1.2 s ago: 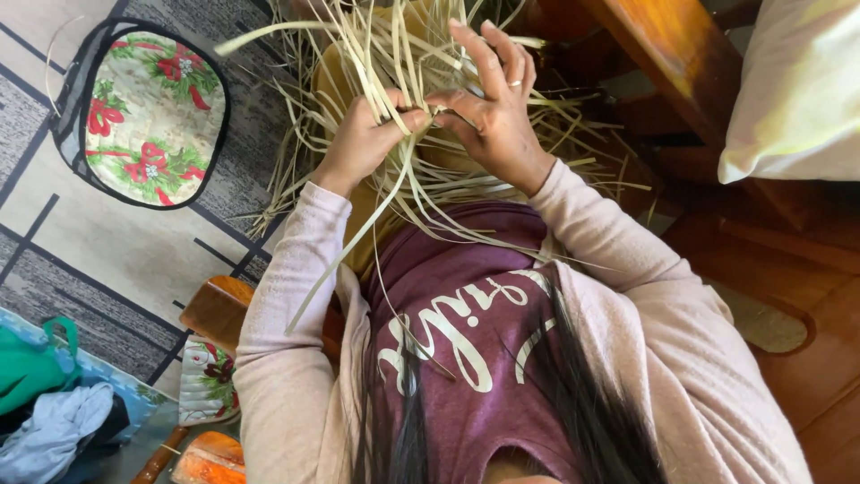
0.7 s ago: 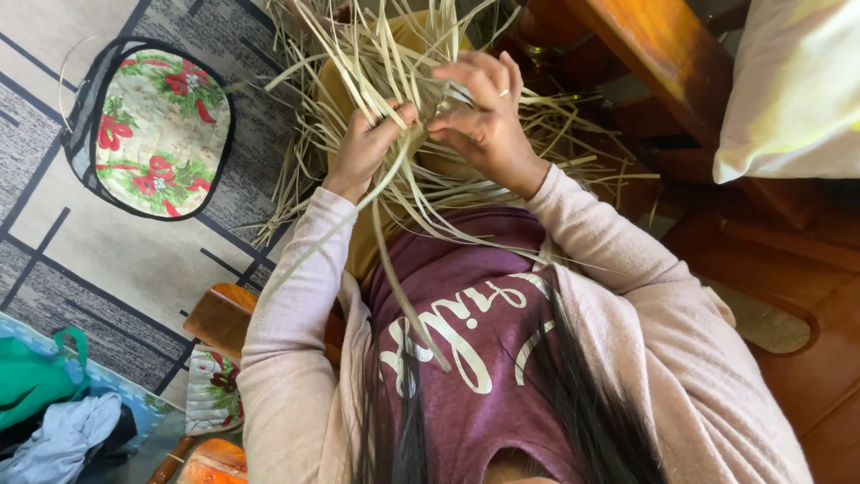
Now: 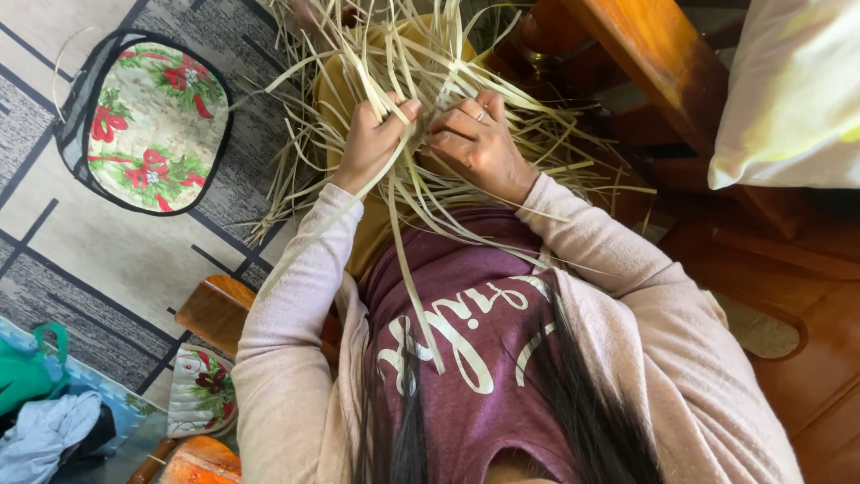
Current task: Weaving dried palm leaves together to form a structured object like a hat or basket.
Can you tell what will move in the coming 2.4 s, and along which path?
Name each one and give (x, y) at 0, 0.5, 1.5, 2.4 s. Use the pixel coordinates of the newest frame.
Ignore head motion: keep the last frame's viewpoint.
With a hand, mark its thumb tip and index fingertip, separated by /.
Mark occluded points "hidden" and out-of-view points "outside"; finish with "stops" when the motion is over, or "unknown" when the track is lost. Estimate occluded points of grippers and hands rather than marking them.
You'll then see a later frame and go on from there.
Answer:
partly woven bundle of dried palm leaves: (427, 108) (424, 109) (422, 119) (397, 103)
left hand: (419, 107)/(421, 124) (391, 101)/(403, 102) (439, 122)/(425, 105) (411, 110)/(367, 75)
right hand: (421, 151)/(425, 139) (417, 196)/(395, 159) (437, 114)/(434, 118) (381, 93)/(396, 83)

